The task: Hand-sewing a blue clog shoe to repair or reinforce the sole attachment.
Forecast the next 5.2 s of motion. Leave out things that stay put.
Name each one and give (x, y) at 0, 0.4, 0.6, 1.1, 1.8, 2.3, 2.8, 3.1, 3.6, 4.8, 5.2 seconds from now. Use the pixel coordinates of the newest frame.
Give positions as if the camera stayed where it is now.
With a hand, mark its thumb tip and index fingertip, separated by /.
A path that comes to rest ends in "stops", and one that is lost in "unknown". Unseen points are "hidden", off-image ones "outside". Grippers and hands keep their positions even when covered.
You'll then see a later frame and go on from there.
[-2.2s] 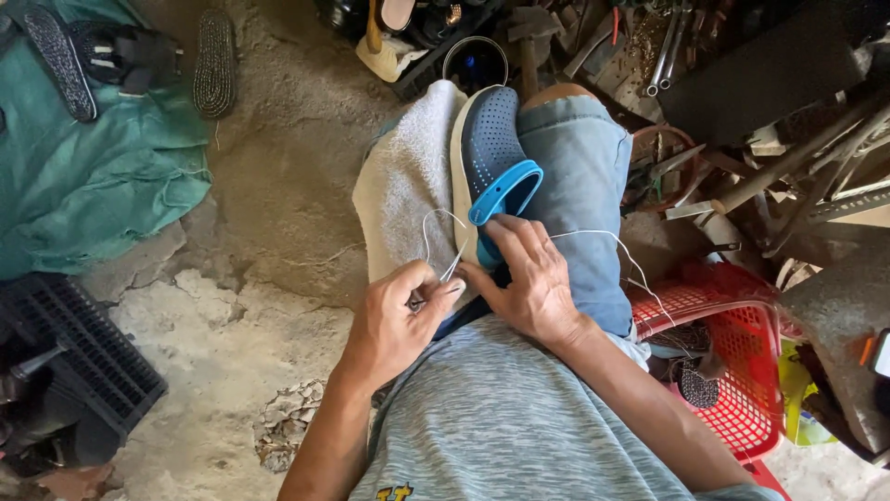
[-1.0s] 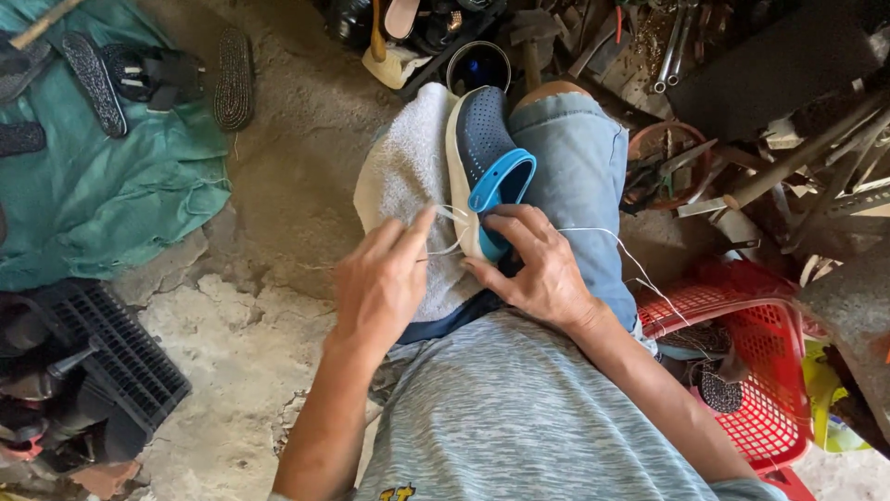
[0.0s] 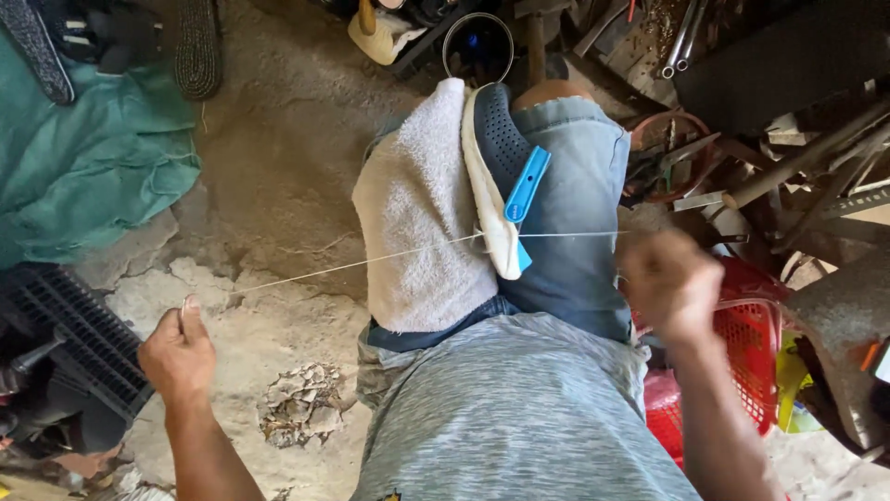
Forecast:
blue clog shoe with white sole: (501, 178) (501, 178) (501, 178) (494, 167) (485, 167) (477, 169) (471, 166) (478, 174) (478, 174) (487, 168) (484, 165)
dark-handled sewing awl: (182, 319) (292, 258) (430, 267) (456, 277) (439, 263) (426, 266) (414, 262) (400, 278) (413, 340) (220, 329) (351, 285)
white sewing thread: (417, 249) (435, 240) (445, 229) (446, 209) (429, 197) (425, 193) (424, 191) (432, 197) (420, 206) (409, 254) (420, 249)
left hand: (189, 304)/(195, 334) (305, 246)/(295, 229) (471, 251)/(437, 196) (500, 259)/(463, 237) (476, 252)/(442, 226) (449, 244)/(432, 220) (458, 245)/(433, 222) (400, 278)/(413, 279) (412, 345)/(418, 362) (228, 312)/(238, 330) (357, 295)/(348, 256)
right hand: (647, 251)/(639, 270) (671, 233)/(660, 213) (533, 242)/(520, 225) (513, 241)/(508, 232) (586, 264)/(589, 298) (484, 247)/(477, 250) (513, 271)/(516, 261) (571, 237)/(571, 237) (531, 255)/(520, 225) (490, 278)/(506, 242) (486, 274)/(503, 237)

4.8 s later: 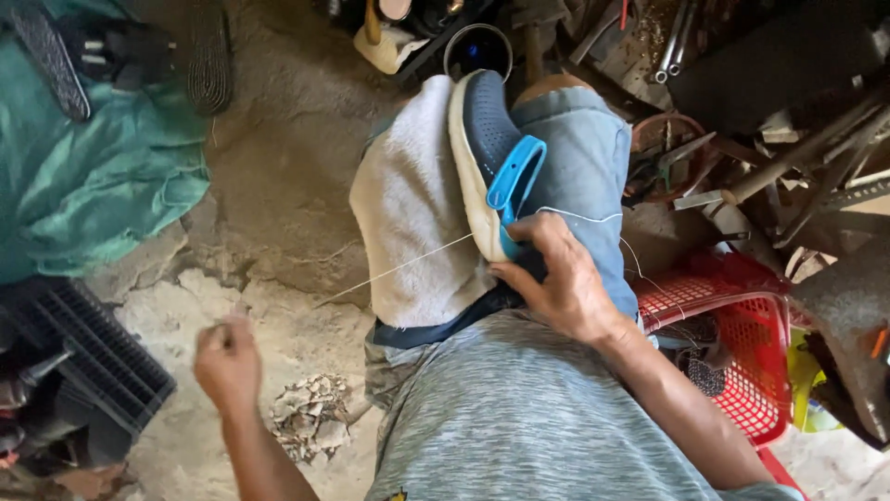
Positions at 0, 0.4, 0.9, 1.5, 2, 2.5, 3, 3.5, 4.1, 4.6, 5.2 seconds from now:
blue clog shoe with white sole: (489, 164) (487, 160) (488, 149) (486, 148) (492, 146) (493, 142) (486, 164) (486, 164) (489, 165) (489, 167) (496, 170)
dark-handled sewing awl: (229, 334) (361, 281) (455, 242) (459, 237) (480, 230) (452, 230) (425, 230) (430, 234) (443, 236) (443, 240) (407, 252)
white sewing thread: (414, 260) (425, 250) (452, 239) (452, 239) (452, 239) (452, 239) (479, 236) (494, 268) (444, 227) (443, 230) (422, 233)
left hand: (238, 317)/(247, 336) (367, 291)/(357, 253) (437, 269)/(459, 234) (438, 268)/(460, 227) (455, 263)/(480, 228) (474, 257)/(511, 211) (408, 234)/(428, 231) (402, 239)/(430, 238) (412, 245)/(441, 240) (421, 250)/(436, 247) (450, 256)/(394, 265)
right hand: (496, 270)/(511, 234) (492, 265)/(507, 229) (489, 255)/(509, 229) (491, 249)/(510, 220) (499, 245)/(516, 222) (506, 237)/(515, 221) (538, 244)/(530, 232) (542, 300)/(538, 298) (492, 238)/(484, 222) (527, 241)/(479, 229) (519, 239)/(472, 230)

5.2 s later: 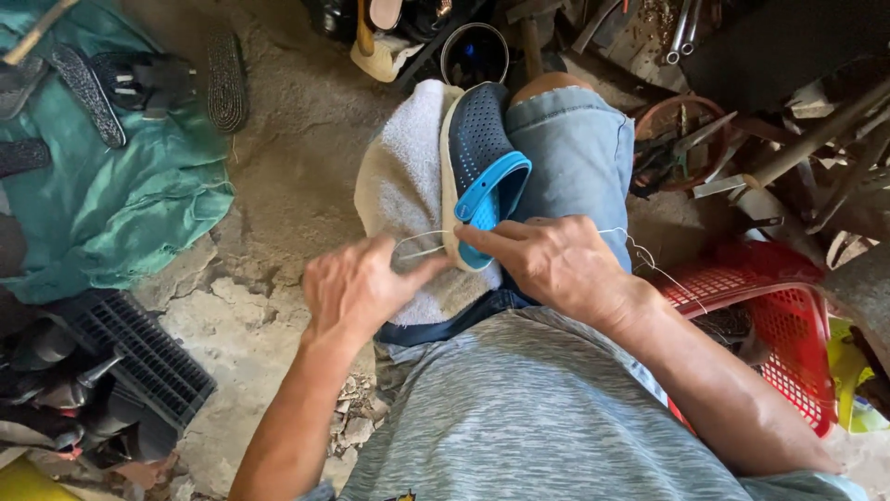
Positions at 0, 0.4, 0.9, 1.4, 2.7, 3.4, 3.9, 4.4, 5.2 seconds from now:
dark-handled sewing awl: (399, 259) (335, 291) (382, 284) (414, 289) (419, 280) (409, 281) (420, 265) (418, 262) (409, 261)
white sewing thread: (424, 237) (409, 251) (416, 241) (421, 243) (443, 248) (431, 244) (452, 234) (452, 232) (456, 225)
left hand: (441, 261)/(388, 271) (379, 302)/(325, 318) (430, 273)/(415, 272) (441, 261)/(438, 252) (439, 261)/(439, 254) (433, 266)/(432, 259) (445, 245)/(445, 241) (447, 240)/(448, 235) (426, 237)/(436, 234)
right hand: (505, 242)/(458, 235) (501, 252)/(457, 238) (513, 246)/(466, 238) (502, 256)/(474, 227) (491, 260)/(484, 249) (463, 240)/(453, 238) (464, 239)/(449, 236) (462, 242)/(452, 237) (468, 239)/(456, 231)

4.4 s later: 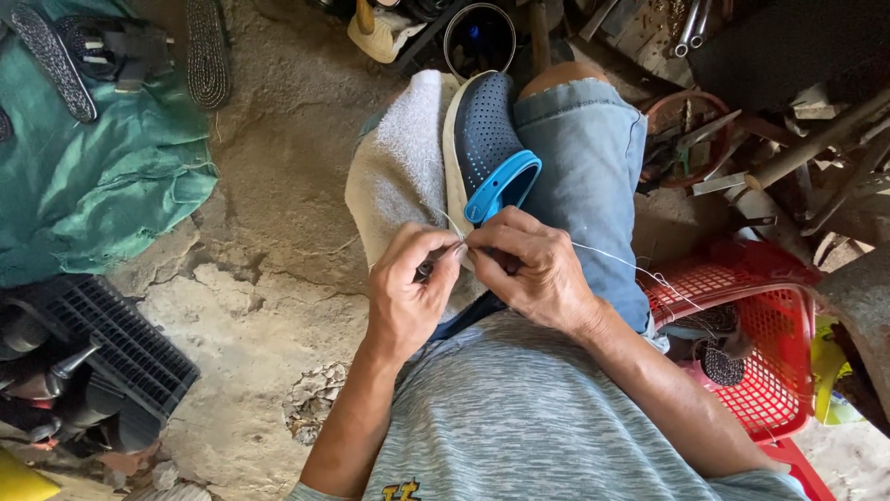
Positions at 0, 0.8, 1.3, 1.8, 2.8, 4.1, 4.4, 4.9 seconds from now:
dark-handled sewing awl: (426, 267) (416, 266) (430, 267) (426, 274) (427, 274) (419, 292) (467, 268) (425, 301)
white sewing thread: (455, 230) (459, 222) (455, 217) (435, 232) (447, 243) (448, 248) (455, 248) (440, 254)
left hand: (457, 245)/(458, 240) (435, 241)/(445, 237) (456, 253)/(452, 249) (442, 261)/(440, 263) (440, 263)/(439, 246) (465, 290)/(434, 246) (501, 265)/(441, 202) (465, 293)/(462, 262)
right hand: (471, 247)/(461, 242) (477, 243)/(466, 235) (477, 247)/(465, 235) (487, 241)/(478, 233) (473, 247)/(464, 240) (520, 260)/(511, 243) (552, 268)/(562, 287) (543, 250)/(534, 230)

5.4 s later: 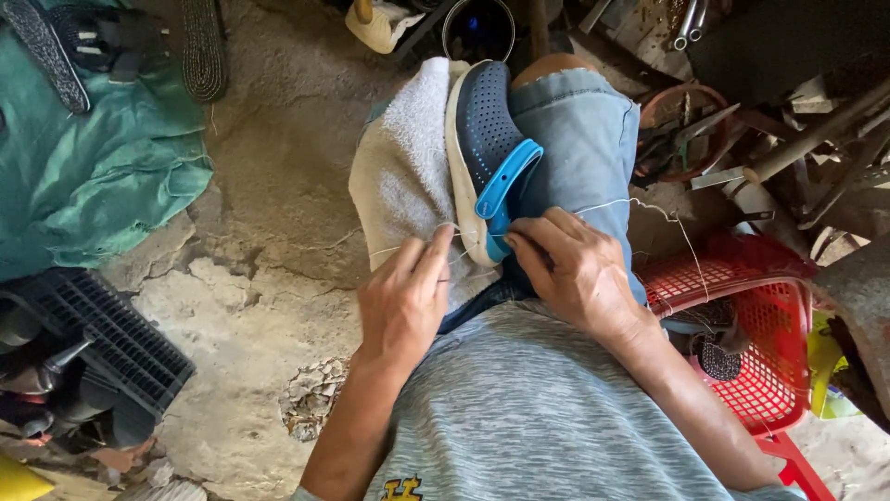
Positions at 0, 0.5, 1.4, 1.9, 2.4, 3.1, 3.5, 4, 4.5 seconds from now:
blue clog shoe with white sole: (487, 161) (492, 162) (478, 167) (484, 165) (488, 159) (483, 157) (479, 180) (480, 177) (409, 227)
dark-handled sewing awl: (453, 259) (272, 336) (329, 291) (463, 296) (471, 294) (467, 294) (422, 314) (421, 306) (355, 386)
white sewing thread: (453, 231) (410, 265) (412, 261) (510, 225) (528, 206) (503, 216) (457, 254) (449, 258) (395, 324)
left hand: (439, 259)/(454, 241) (294, 326)/(299, 313) (353, 264)/(344, 252) (474, 272)/(474, 263) (481, 263)/(482, 258) (464, 267)/(470, 264) (428, 283)/(440, 272) (424, 277)/(436, 266) (379, 361)/(387, 336)
right hand: (509, 237)/(510, 230) (507, 230)/(527, 241) (587, 250)/(558, 277) (502, 228)/(526, 230) (512, 220)/(538, 213) (527, 207)/(532, 197) (491, 239)/(516, 236) (498, 227)/(512, 232) (431, 329)/(430, 308)

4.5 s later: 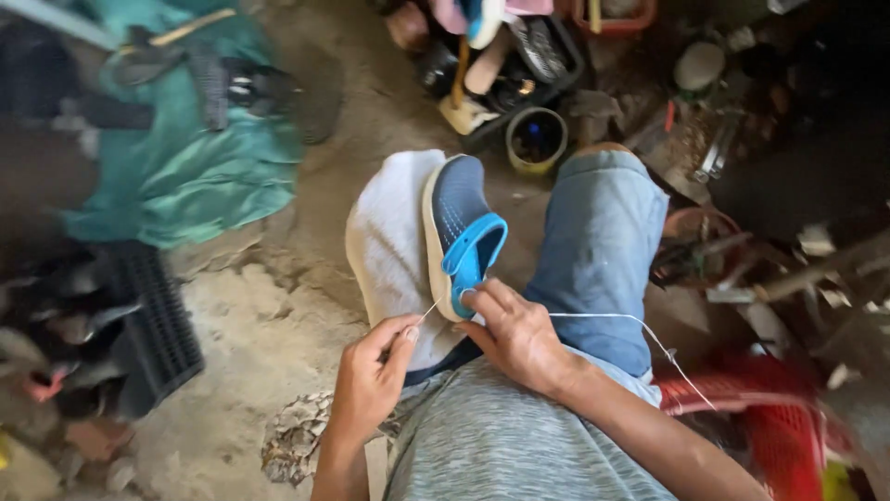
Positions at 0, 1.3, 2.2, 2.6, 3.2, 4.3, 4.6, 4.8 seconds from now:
blue clog shoe with white sole: (462, 237) (381, 228) (420, 212) (413, 210) (406, 214) (409, 222) (404, 216) (411, 210)
dark-handled sewing awl: (387, 352) (349, 362) (343, 310) (392, 284) (372, 291) (407, 291) (398, 285) (408, 278)
white sewing thread: (434, 308) (411, 320) (396, 277) (432, 244) (425, 256) (428, 270) (433, 242) (433, 246)
left hand: (413, 334)/(423, 320) (364, 356)/(376, 341) (356, 300)/(358, 284) (419, 274)/(399, 251) (388, 284)/(385, 289) (435, 270)/(411, 302) (421, 263)/(407, 293) (431, 257)/(419, 283)
right hand: (460, 324)/(464, 305) (434, 343)/(413, 312) (448, 279)/(450, 258) (452, 267)/(449, 247) (438, 256)/(439, 253) (436, 258)/(447, 253) (427, 258)/(427, 238) (436, 283)/(434, 250)

